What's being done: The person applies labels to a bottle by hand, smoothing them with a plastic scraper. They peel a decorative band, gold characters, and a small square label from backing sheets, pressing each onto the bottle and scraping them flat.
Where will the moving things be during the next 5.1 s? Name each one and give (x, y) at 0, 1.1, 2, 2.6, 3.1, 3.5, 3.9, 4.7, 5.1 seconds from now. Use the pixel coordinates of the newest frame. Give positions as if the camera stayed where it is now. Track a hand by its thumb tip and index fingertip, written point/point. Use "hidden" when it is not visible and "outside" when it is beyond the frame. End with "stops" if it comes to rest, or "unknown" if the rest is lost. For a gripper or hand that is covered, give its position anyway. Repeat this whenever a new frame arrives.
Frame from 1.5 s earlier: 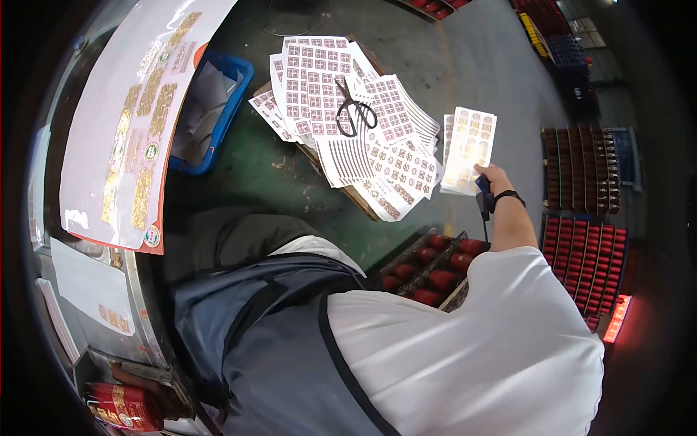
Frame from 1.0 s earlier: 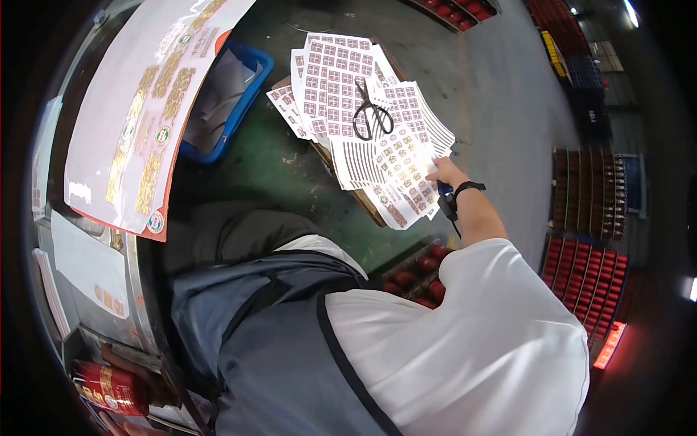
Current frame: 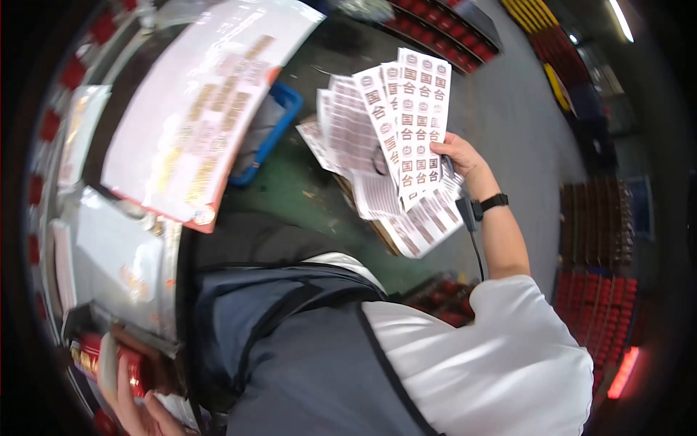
gold character decal sheets: (378, 114) (70, 229) (79, 288) (80, 332) (83, 335) (72, 324) (91, 347) (104, 375) (116, 381)
gold character decal sheets: (421, 125) (153, 202) (144, 240) (161, 227) (154, 253) (163, 234) (188, 295) (152, 295) (182, 249)
left hand: (139, 384)/(117, 348) (95, 300)/(63, 258) (90, 324)/(85, 311) (78, 343)/(79, 338) (93, 349)/(92, 344) (107, 358)/(99, 362) (125, 380)/(109, 382) (100, 377)/(96, 365) (105, 392)/(84, 377)
right hand: (430, 145)/(420, 138) (188, 226)/(166, 210) (178, 244)/(165, 234) (178, 233)/(172, 226) (167, 262)/(162, 257) (178, 259)/(176, 255) (182, 282)/(178, 277) (167, 308)/(160, 303) (192, 260)/(184, 252)

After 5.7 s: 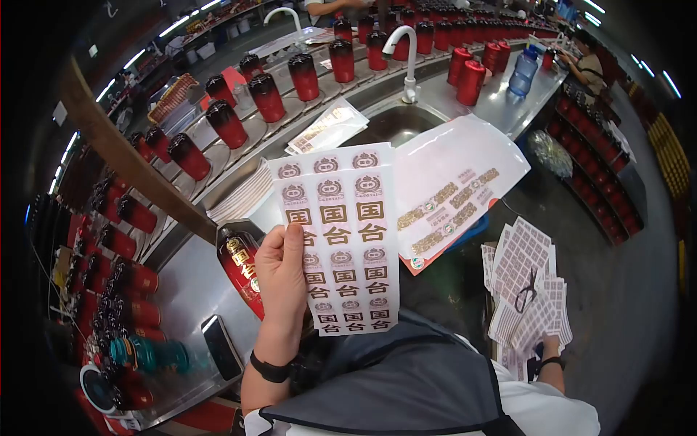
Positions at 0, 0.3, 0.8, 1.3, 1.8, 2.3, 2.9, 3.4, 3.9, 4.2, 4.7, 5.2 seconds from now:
red glossy bottle: (243, 269) (243, 269) (243, 269) (243, 269) (243, 269) (244, 285) stops
thin gold decal strip: hidden hidden hidden hidden hidden hidden hidden hidden hidden hidden (236, 180) (244, 286)
blue plastic scraper: hidden hidden (448, 296) (416, 113) (409, 133) (314, 163) (289, 180) (287, 173) (287, 169) (285, 168) (266, 187) (266, 256)
gold character decal sheets: (340, 242) (331, 247) (297, 262) (340, 87) (374, 147) hidden hidden hidden hidden hidden hidden (367, 153)
gold character decal sheets: (539, 316) (522, 348) (522, 348) hidden hidden hidden hidden hidden hidden hidden hidden hidden
left hand: (284, 230)/(302, 239) (267, 231)/(295, 228) (227, 236)/(261, 233) (169, 252)/(181, 226) (264, 332)/(216, 301) (273, 321)/(229, 301) (270, 323)/(229, 301) (270, 322)/(227, 301) (271, 323)/(228, 300) (270, 323)/(228, 301) (263, 331)/(216, 303) (257, 293)/(242, 284)
right hand: (542, 334)/(550, 334) (539, 261)/(532, 264) (403, 276)/(394, 277) (387, 91)/(381, 83) (396, 130)/(392, 126) (281, 165)/(292, 161) (269, 186)/(270, 170) (270, 178)/(269, 173) (270, 182)/(270, 175) (269, 177)/(269, 173) (248, 178)/(241, 181) (255, 287)/(237, 285)

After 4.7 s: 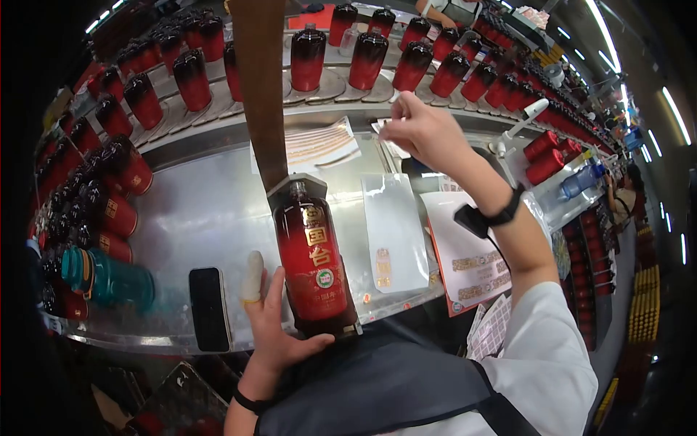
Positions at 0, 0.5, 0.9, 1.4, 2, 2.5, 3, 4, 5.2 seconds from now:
thin gold decal strip: (381, 133) (374, 279) (338, 298) (326, 312) stops
blue plastic scraper: (416, 166) (404, 250) (387, 336) (386, 330) (387, 330) (386, 329) (386, 329) (382, 328) (382, 319)
left hand: (332, 327)/(280, 271) (370, 289)/(367, 274) (332, 301)/(327, 291) (309, 317)/(301, 316) (310, 316)/(302, 316) (309, 315)/(301, 315) (310, 314)/(302, 315) (307, 313)/(298, 315) (317, 320)/(280, 271)
right hand: (397, 141)/(388, 138) (398, 290)/(383, 281) (347, 321)/(333, 295) (345, 311)/(353, 311) (345, 309)/(356, 309) (344, 307)/(354, 308) (345, 308)/(355, 309) (342, 306)/(353, 308) (350, 299)/(353, 300)

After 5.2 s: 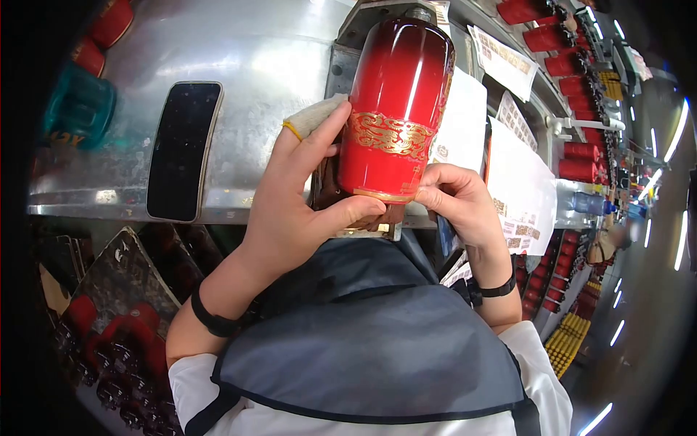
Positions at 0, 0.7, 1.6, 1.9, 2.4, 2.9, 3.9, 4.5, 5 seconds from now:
red glossy bottle: (396, 109) (397, 110) (397, 108) (397, 108) (397, 108) (397, 108) (398, 109) (385, 107) (381, 105)
thin gold decal strip: (387, 197) (395, 198) (398, 196) (399, 195) (413, 199) (393, 196) (390, 199) stops
blue plastic scraper: (445, 234) (456, 244) (461, 249) (463, 250) (460, 251) (463, 251) (455, 248) stops
left hand: (369, 206)/(347, 108) (364, 191)/(345, 113) (327, 172)/(332, 135) (364, 239)/(385, 231) (356, 233)/(384, 224) (328, 233)/(350, 210) (374, 191)/(402, 131) (363, 187)/(348, 126) (356, 187)/(348, 130)
right hand: (413, 192)/(412, 195) (428, 202)/(429, 205) unknown

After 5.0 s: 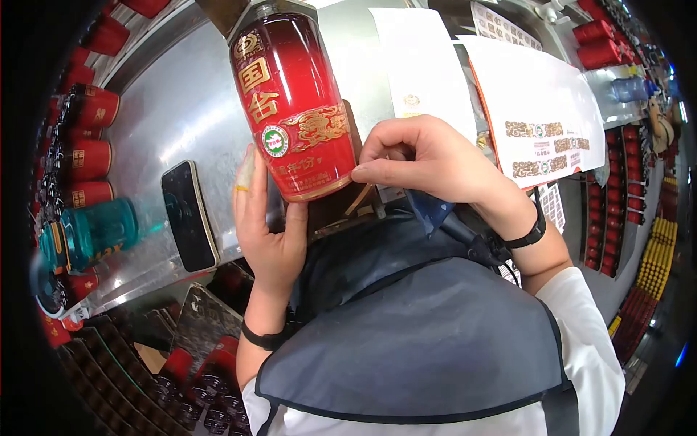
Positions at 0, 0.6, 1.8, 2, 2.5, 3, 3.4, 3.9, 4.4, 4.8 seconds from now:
thin gold decal strip: (326, 191) (326, 192) (327, 190) (332, 187) (340, 184) (325, 190) (335, 185) (339, 185) (331, 188) (338, 186)
blue plastic scraper: (429, 211) (430, 209) (426, 208) (424, 208) (445, 211) (426, 205) (422, 204) (440, 211) (435, 208) (427, 206)
left hand: (300, 191)/(263, 151) (343, 223)/(352, 201) (310, 214)/(273, 180) (328, 228)/(317, 201) (323, 183)/(300, 140) (301, 194)/(258, 162) (328, 227)/(323, 202) (330, 178)/(301, 129) (318, 187)/(262, 146) (331, 226)/(323, 204)
right hand: (361, 177)/(368, 176) (361, 178)/(372, 175) (362, 175)/(373, 167) (360, 175)/(370, 168) (384, 176)/(392, 174) (365, 172)/(376, 168) (361, 173)/(375, 170) (382, 178)/(389, 175) (371, 172)/(379, 173) (366, 171)/(374, 173)

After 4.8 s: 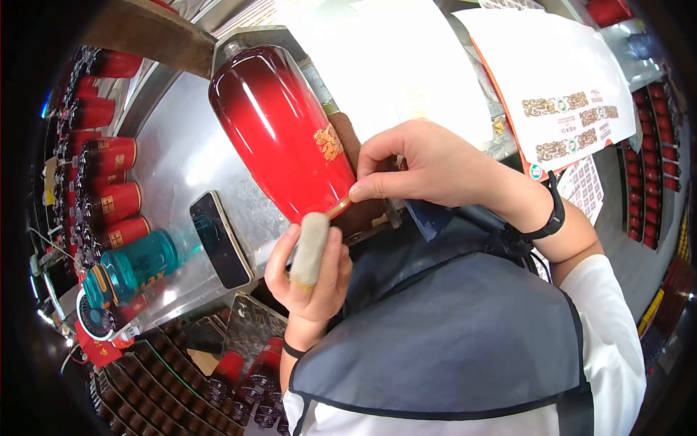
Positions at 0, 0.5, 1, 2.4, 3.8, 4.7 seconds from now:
thin gold decal strip: (338, 208) (331, 211) (326, 217) (336, 206) (345, 204) (343, 206)
blue plastic scraper: (429, 219) (434, 221) (429, 224) (401, 195) (354, 134) (370, 118)
left hand: (339, 244)/(327, 227) (328, 203)/(287, 172) (320, 209)/(271, 182) (329, 252)/(324, 230) (323, 249)/(334, 232) (314, 254)/(327, 236)
right hand: (359, 193)/(372, 190) (363, 192)/(374, 190) (358, 198)/(371, 194) (312, 186)/(310, 139) (256, 149)/(291, 89) (271, 141)/(291, 91)

